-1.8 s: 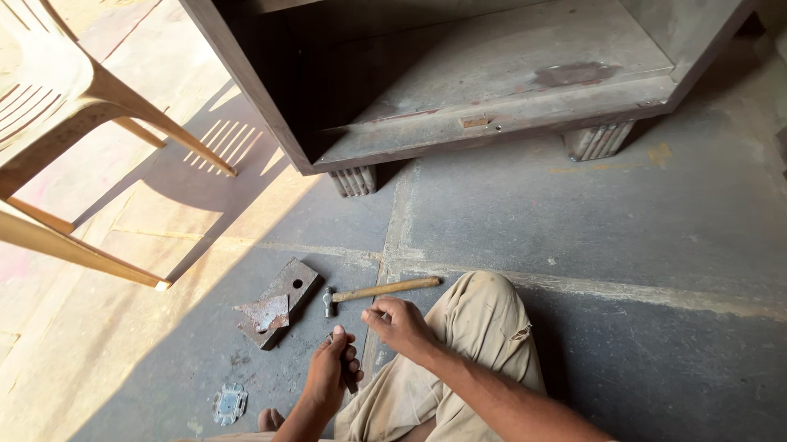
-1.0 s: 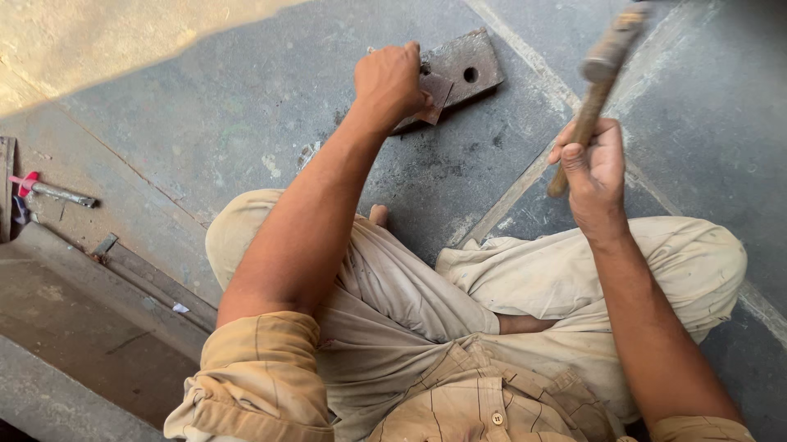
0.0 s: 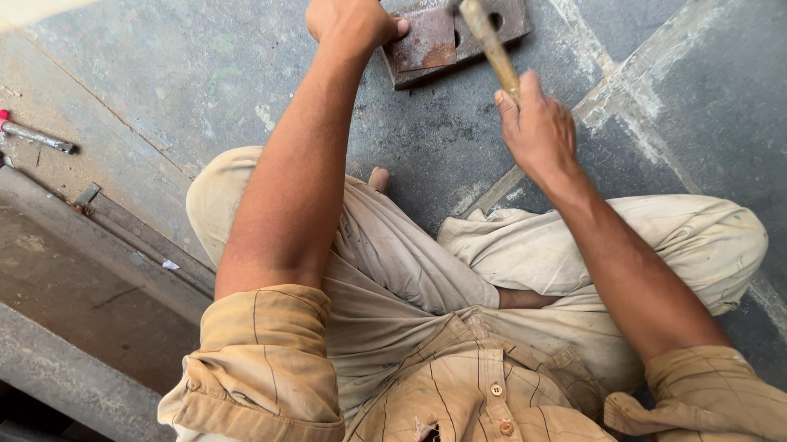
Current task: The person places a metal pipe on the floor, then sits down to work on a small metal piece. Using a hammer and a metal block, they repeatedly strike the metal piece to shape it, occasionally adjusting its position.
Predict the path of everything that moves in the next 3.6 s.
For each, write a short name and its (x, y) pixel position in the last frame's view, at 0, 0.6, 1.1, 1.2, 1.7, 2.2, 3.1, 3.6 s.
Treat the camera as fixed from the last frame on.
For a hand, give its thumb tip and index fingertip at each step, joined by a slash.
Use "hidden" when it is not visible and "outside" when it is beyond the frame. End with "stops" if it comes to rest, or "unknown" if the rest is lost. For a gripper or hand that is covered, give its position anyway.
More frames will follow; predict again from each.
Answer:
ball-peen hammer with wooden handle: (494, 55) (493, 62) (582, 88) (591, 96) stops
rusty sheet metal piece: (422, 41) (427, 34) (428, 38) (437, 42) (463, 51) (453, 48) (476, 15) (445, 20)
left hand: (403, 25)/(369, 16) (407, 23)/(364, 10) (402, 25)/(366, 6) (405, 26)/(377, 11) outside/(405, 6) outside outside (403, 3)/outside
right hand: (505, 91)/(518, 102) (502, 104)/(518, 112) (561, 107)/(569, 116) (562, 113)/(599, 100) (471, 61)/(467, 40) (494, 13)/outside outside (496, 32)/outside

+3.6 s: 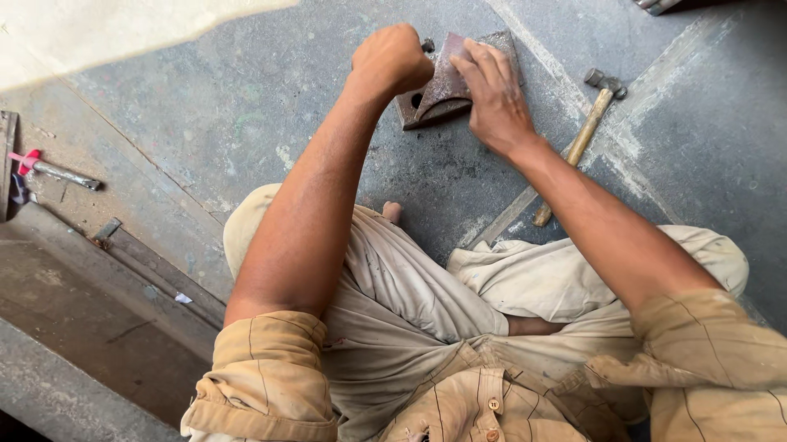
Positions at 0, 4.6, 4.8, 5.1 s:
ball-peen hammer with wooden handle: (582, 140) (579, 203) stops
rusty sheet metal piece: (448, 76) hidden (426, 67) (434, 63)
right hand: (491, 86)/(456, 58) (526, 161)/(520, 185) stops

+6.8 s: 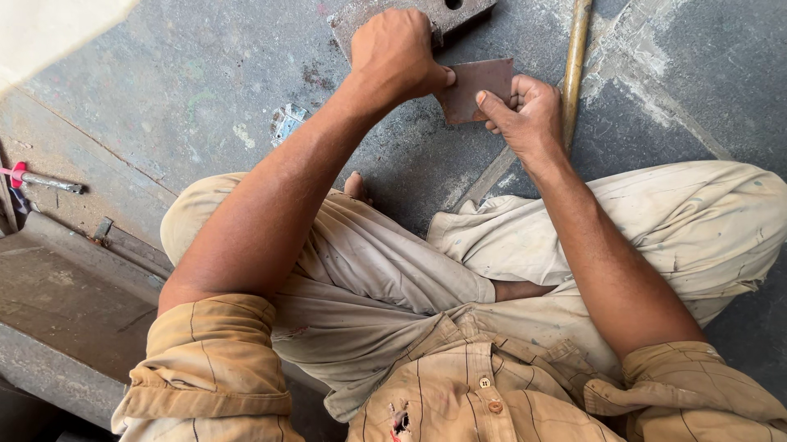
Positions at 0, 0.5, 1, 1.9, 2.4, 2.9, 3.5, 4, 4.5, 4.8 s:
rusty sheet metal piece: (475, 91) (485, 73) (490, 70) (494, 79) (482, 104) (540, 66) (525, 84) (509, 101) (505, 76) (493, 55)
short steel chisel: (435, 36) (424, 21) (412, 4) (433, 17) (460, 22) (477, 74) (474, 99) (471, 118) (455, 84) (443, 60)
left hand: (446, 79)/(413, 56) (426, 6)/(413, 19) (444, 22)/(424, 13) (460, 38)/(434, 26) (498, 56)/(468, 29) (508, 78)/(490, 82) (481, 116)/(477, 94) (467, 127)/(466, 102) (481, 99)/(475, 93) (467, 63)/(458, 70)
right hand: (479, 96)/(489, 103) (498, 84)/(499, 87) (501, 78)/(498, 78) (493, 88)/(497, 94) (481, 93)/(489, 76) (554, 55)/(563, 36) (598, 38)/(554, 59) (568, 48)/(533, 71) (514, 71)/(516, 54) (506, 66)/(517, 50)

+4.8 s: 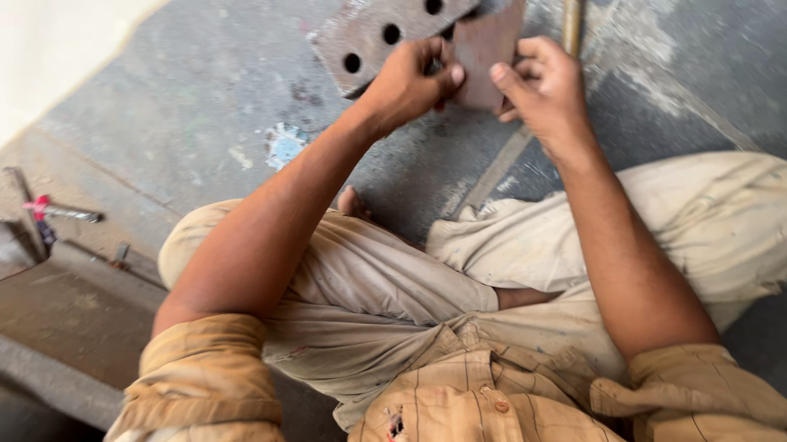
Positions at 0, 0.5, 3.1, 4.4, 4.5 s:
ball-peen hammer with wooden handle: (572, 25) (571, 33) (546, 60) (658, 104) (660, 93)
rusty sheet metal piece: (484, 56) outside outside (409, 32) (411, 31)
metal block with three holes: (390, 33) (390, 33) (370, 58) (405, 96) (405, 96)
left hand: (458, 67)/(450, 74) (362, 3)/(330, 19) outside (389, 12)/(370, 16) (390, 11)/(372, 17)
right hand: (498, 68)/(510, 49) (555, 52)/(590, 28) (351, 25)/outside (605, 48)/(580, 75) (604, 45)/(579, 72)

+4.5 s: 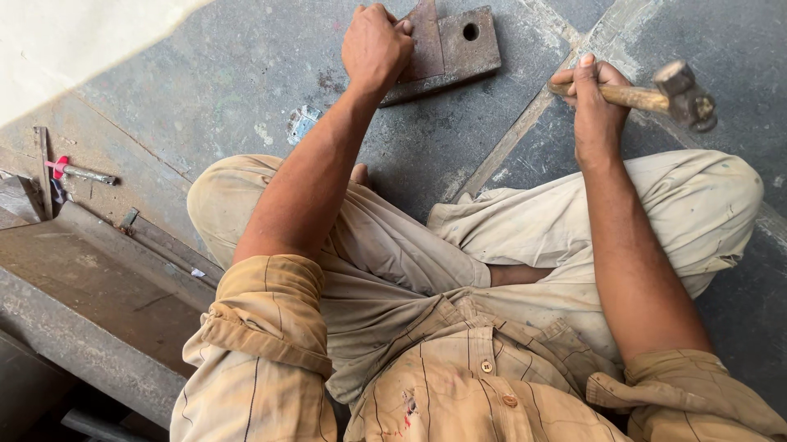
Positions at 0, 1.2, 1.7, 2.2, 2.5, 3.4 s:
ball-peen hammer with wooden handle: (630, 96) (557, 90) (549, 103) (524, 90) (666, 115) (509, 110)
rusty sheet metal piece: (423, 47) hidden hidden (450, 47) stops
short steel chisel: hidden hidden hidden hidden (427, 51) (414, 27)
left hand: (408, 25)/(392, 30) (426, 99)/(417, 89) unknown
right hand: (584, 60)/(564, 83) (534, 98)/(543, 124) (533, 117)/(537, 127) (533, 137)/(545, 150) (560, 127)/(550, 128) (506, 152)/(506, 168)

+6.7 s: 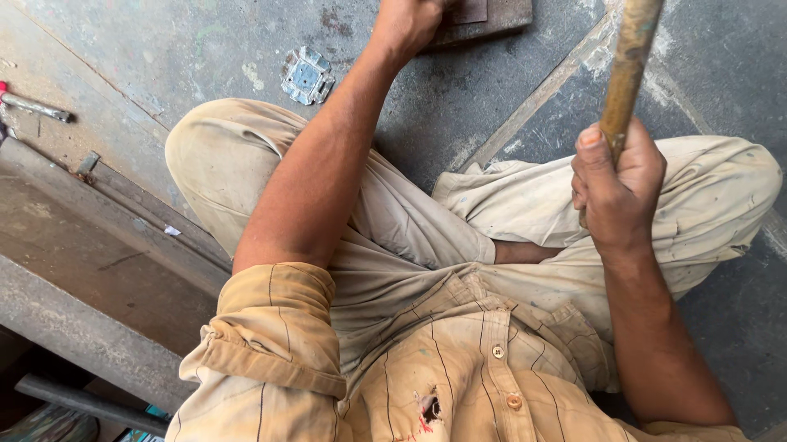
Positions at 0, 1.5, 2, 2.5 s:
ball-peen hammer with wooden handle: (630, 64) (695, 73) (540, 52) (624, 93)
left hand: outside/(436, 2) outside/(462, 8) (481, 8)/(476, 3) (453, 1)/(449, 13)
right hand: (587, 126)/(588, 142) (642, 132)/(626, 144) (556, 115)/(571, 122) (587, 145)/(586, 160)

